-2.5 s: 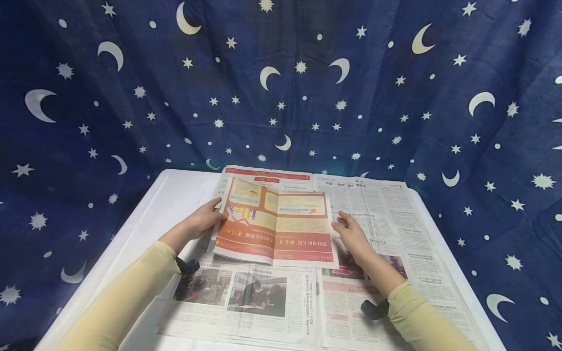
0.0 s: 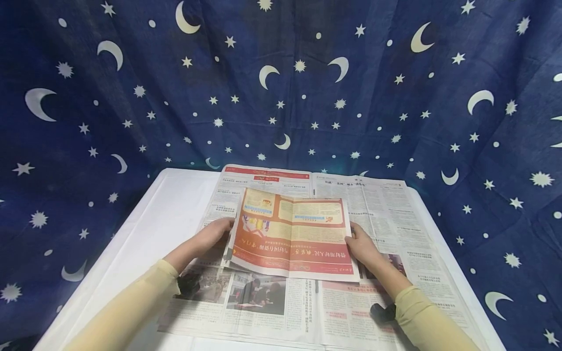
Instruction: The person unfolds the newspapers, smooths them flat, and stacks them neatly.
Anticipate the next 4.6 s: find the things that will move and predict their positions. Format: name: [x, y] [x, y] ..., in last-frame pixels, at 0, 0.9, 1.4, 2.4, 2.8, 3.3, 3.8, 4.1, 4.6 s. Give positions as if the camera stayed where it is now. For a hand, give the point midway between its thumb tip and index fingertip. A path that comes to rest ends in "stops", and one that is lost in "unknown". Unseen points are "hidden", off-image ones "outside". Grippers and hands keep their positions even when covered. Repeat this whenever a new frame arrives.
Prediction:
left hand: [237, 224] [240, 243] [246, 241] [247, 222] [246, 215] [245, 217] [245, 211] [245, 203] [246, 202]
right hand: [351, 229] [340, 231] [319, 262] [343, 242] [342, 230] [340, 220] [343, 212] [347, 205] [349, 197]

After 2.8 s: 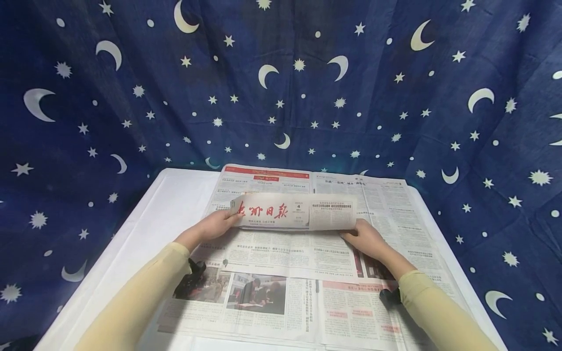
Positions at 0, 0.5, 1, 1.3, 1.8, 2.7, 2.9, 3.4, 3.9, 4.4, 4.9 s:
newspaper with red masthead and orange advert: [294, 237] [293, 233] [289, 234] [290, 227] [292, 229] [292, 238] [294, 241] [294, 244] [295, 247] stops
left hand: [245, 215] [245, 217] [245, 211] [245, 202] [246, 202] [246, 195] [244, 190] [257, 200] [294, 233] [301, 239] unknown
right hand: [342, 229] [340, 219] [343, 211] [347, 204] [349, 196] [349, 206] [350, 206] [349, 210] [350, 213] [352, 214] [354, 210]

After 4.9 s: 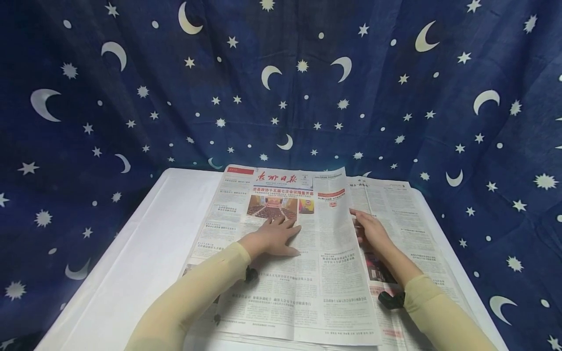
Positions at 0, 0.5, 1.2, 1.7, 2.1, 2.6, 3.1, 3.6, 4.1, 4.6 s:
newspaper with red masthead and orange advert: [298, 251] [298, 250] [296, 250] [296, 249] [297, 250] [299, 249] [309, 250] [309, 246] [301, 247] [294, 244]
right hand: [357, 211] [348, 216] [344, 217] [349, 214] [340, 212] [339, 217] [350, 219] [356, 216] [373, 211] [393, 205]

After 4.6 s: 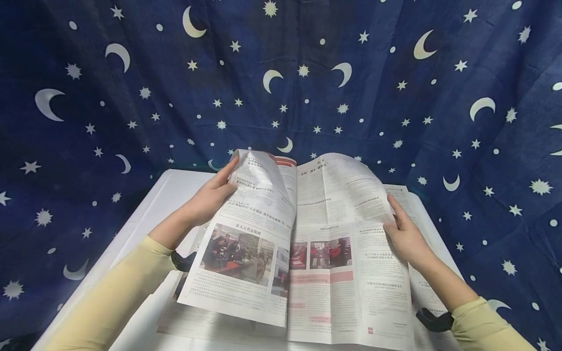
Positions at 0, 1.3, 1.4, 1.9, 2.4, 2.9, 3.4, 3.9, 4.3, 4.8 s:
newspaper with red masthead and orange advert: [294, 246] [298, 247] [299, 247] [302, 251] [303, 251] [299, 252] [298, 252] [298, 253] [303, 253] [313, 254]
left hand: [237, 169] [218, 172] [216, 173] [213, 182] [207, 191] [201, 199] [197, 207] [197, 213] stops
right hand: [392, 208] [418, 206] [419, 206] [424, 210] [422, 216] [418, 230] [419, 247] [431, 243] [436, 248] [444, 251]

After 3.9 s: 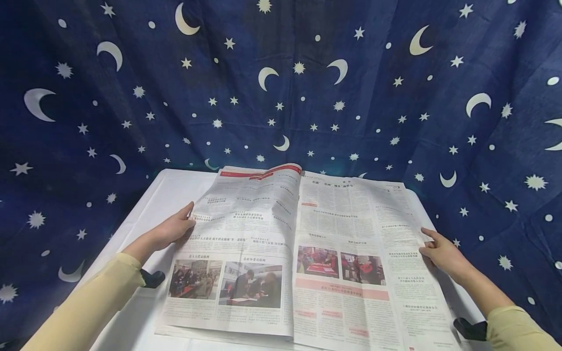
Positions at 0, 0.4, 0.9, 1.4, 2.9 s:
newspaper with red masthead and orange advert: [295, 252] [301, 252] [310, 252] stops
right hand: [428, 240] [433, 244] [441, 247] [443, 246] [435, 250]

